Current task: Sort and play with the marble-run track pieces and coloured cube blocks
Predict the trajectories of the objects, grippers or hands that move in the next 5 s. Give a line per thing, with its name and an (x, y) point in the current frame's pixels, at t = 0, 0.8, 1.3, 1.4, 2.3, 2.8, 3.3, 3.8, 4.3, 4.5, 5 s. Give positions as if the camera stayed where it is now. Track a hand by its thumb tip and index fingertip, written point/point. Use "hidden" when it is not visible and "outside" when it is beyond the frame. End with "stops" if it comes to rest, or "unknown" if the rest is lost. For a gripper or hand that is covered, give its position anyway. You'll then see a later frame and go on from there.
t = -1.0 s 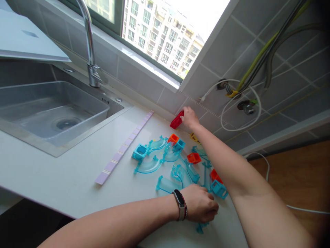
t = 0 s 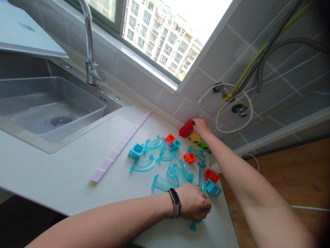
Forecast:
orange cube block: (170, 139) (170, 139) (172, 138) (176, 134) (213, 160) (210, 169) (188, 144) (184, 153) (214, 162) stops
light blue cube block: (175, 145) (175, 145) (178, 141) (181, 138) (206, 169) (208, 176) (207, 176) (204, 168) (192, 176) (193, 175) (190, 163)
left hand: (208, 214)/(204, 212) (208, 214)/(203, 211) (208, 213)/(203, 212) (208, 213)/(203, 211) (212, 196)/(210, 195) (206, 181)/(203, 157) (189, 152)/(183, 139) (179, 156)/(181, 137) (191, 182)/(202, 167) (191, 179)/(199, 169) (200, 175)/(199, 160)
right hand: (194, 125)/(191, 121) (186, 127)/(186, 122) (175, 142)/(174, 133) (179, 139)/(179, 130) (219, 170)/(216, 162) (215, 180)/(218, 169) (218, 179)/(215, 171) (210, 174)/(214, 165) (202, 189)/(210, 171) (207, 189)/(213, 172) (214, 174)/(215, 167)

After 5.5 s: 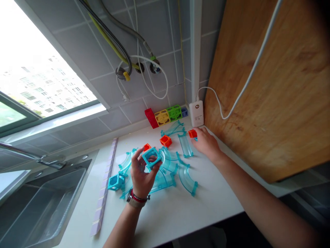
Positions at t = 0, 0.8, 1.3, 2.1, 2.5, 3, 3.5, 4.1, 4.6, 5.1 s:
orange cube block: (193, 134) (167, 151) (157, 150) (159, 151) (159, 151) (155, 150) (155, 150) (155, 150) (155, 150) (166, 157)
light blue cube block: (151, 158) (157, 166) (153, 164) (166, 165) (162, 166) (159, 166) (159, 165) (159, 165) (159, 163) (156, 161)
light blue cube block: (192, 150) (181, 157) (184, 153) (180, 151) (175, 161) (170, 161) (169, 161) (169, 161) (169, 159) (162, 152)
left hand: (160, 163)/(145, 150) (160, 172)/(161, 155) (157, 172)/(154, 156) (171, 170)/(166, 157) (170, 170)/(166, 157) (168, 170)/(164, 157) stops
right hand: (192, 138)/(192, 129) (173, 151)/(168, 144) (176, 145)/(171, 142) (179, 146)/(177, 136) (168, 175)/(166, 150) (168, 173)/(164, 149) (168, 174)/(162, 151) (168, 173)/(161, 150) (168, 172)/(162, 149) (175, 147)/(168, 142)

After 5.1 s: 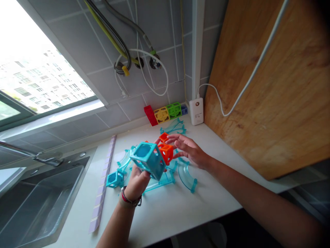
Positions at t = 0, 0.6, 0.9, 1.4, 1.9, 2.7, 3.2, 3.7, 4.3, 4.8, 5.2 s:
orange cube block: (166, 153) (167, 151) (166, 151) (170, 140) (166, 148) (165, 151) (139, 144) (145, 144) (151, 147) (154, 148) (161, 153)
orange cube block: (164, 138) (164, 138) (164, 138) (164, 138) (164, 138) (164, 138) (164, 138) (163, 139) (170, 134) (175, 130) (166, 135)
light blue cube block: (156, 158) (152, 155) (153, 158) (155, 154) (156, 158) (150, 160) (131, 154) (136, 154) (141, 155) (144, 156) (149, 158)
light blue cube block: (161, 148) (152, 139) (148, 143) (141, 149) (146, 150) (145, 153) (120, 149) (133, 149) (136, 149) (140, 149) (147, 149)
right hand: (175, 143)/(168, 138) (168, 160)/(166, 144) (168, 158)/(167, 142) (172, 148)/(175, 137) (167, 155)/(170, 142) (166, 160)/(167, 144) (173, 144)/(171, 142) (163, 146)/(162, 139) (171, 133)/(172, 131) (176, 124)/(175, 127) (166, 132)/(168, 125)

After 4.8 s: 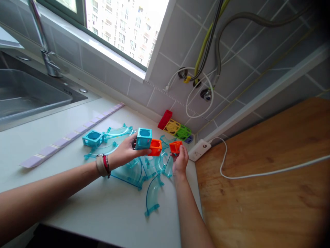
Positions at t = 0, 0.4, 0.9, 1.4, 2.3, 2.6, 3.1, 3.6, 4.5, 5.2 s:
orange cube block: hidden (139, 138) (139, 138) (139, 138) (139, 138) (136, 139) (149, 134) (168, 132) (160, 136) (159, 135)
orange cube block: (155, 147) (156, 155) (154, 162) (152, 155) (156, 198) (146, 199) (151, 171) (151, 159) (149, 158) (148, 159)
orange cube block: (176, 147) (172, 146) (164, 150) (160, 144) (170, 196) (164, 195) (162, 161) (158, 146) (155, 147) (154, 148)
light blue cube block: (142, 145) (144, 151) (143, 154) (140, 147) (147, 183) (142, 178) (141, 162) (139, 154) (137, 153) (137, 153)
light blue cube block: (144, 137) (149, 143) (150, 146) (147, 139) (158, 182) (154, 177) (150, 152) (145, 141) stops
left hand: (152, 152)/(148, 142) (153, 158)/(152, 146) (153, 161)/(154, 149) (151, 152)/(150, 141) (150, 199)/(159, 176) (152, 195)/(156, 175) (150, 156)/(151, 152) (147, 140)/(146, 142) (145, 138)/(144, 141) (143, 137)/(145, 141)
right hand: (182, 145)/(177, 146) (176, 145)/(179, 141) (161, 152)/(165, 143) (156, 152)/(157, 145) (164, 145)/(161, 145) (142, 141)/(142, 135) (151, 135)/(153, 134) (168, 134)/(171, 127) (161, 134)/(163, 132) (156, 146)/(157, 139)

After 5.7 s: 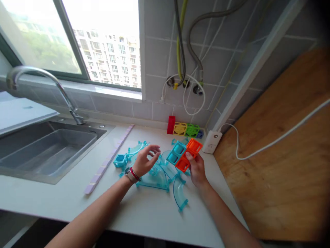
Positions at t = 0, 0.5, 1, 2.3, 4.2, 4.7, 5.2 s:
orange cube block: (194, 147) (188, 148) (183, 150) (184, 151) hidden (164, 121) (162, 122)
orange cube block: (182, 165) (181, 168) (180, 173) (183, 177) hidden (165, 133) (163, 134)
orange cube block: (188, 156) (184, 158) (181, 162) (183, 164) hidden (164, 127) (162, 128)
light blue cube block: (173, 158) (171, 162) (170, 169) (172, 174) hidden hidden hidden
light blue cube block: (178, 149) (175, 152) (171, 157) (172, 163) hidden hidden hidden
light blue cube block: (121, 161) (119, 159) (138, 137) (171, 149) hidden (156, 120) (155, 120)
left hand: (159, 153)/(159, 150) (122, 164)/(127, 156) (143, 140)/(144, 128) (183, 159)/(177, 144) unknown
right hand: (187, 154)/(186, 153) (185, 155)/(182, 154) (181, 160)/(178, 155) (184, 157)/(178, 155) (179, 155)/(176, 153) (177, 157)/(174, 154) (176, 157)/(173, 154)

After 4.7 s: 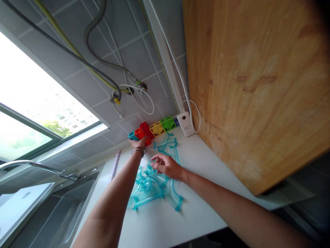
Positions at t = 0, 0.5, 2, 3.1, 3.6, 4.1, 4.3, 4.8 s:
orange cube block: (139, 133) (138, 135) (132, 136) (128, 135) (128, 135) (130, 134) (131, 133) (133, 132)
orange cube block: (143, 138) (142, 140) (136, 140) (131, 139) (132, 140) (134, 139) (135, 138) (137, 137)
light blue cube block: (132, 136) (131, 137) (136, 130) (134, 131) (134, 131) (136, 130) stops
left hand: (147, 136)/(136, 136) (145, 138)/(133, 137) (132, 136)/(128, 135) (143, 135)/(141, 135) (132, 136)/(129, 138) unknown
right hand: (150, 165)/(151, 162) (150, 165)/(150, 162) (150, 170)/(151, 166) (150, 171)/(150, 167) stops

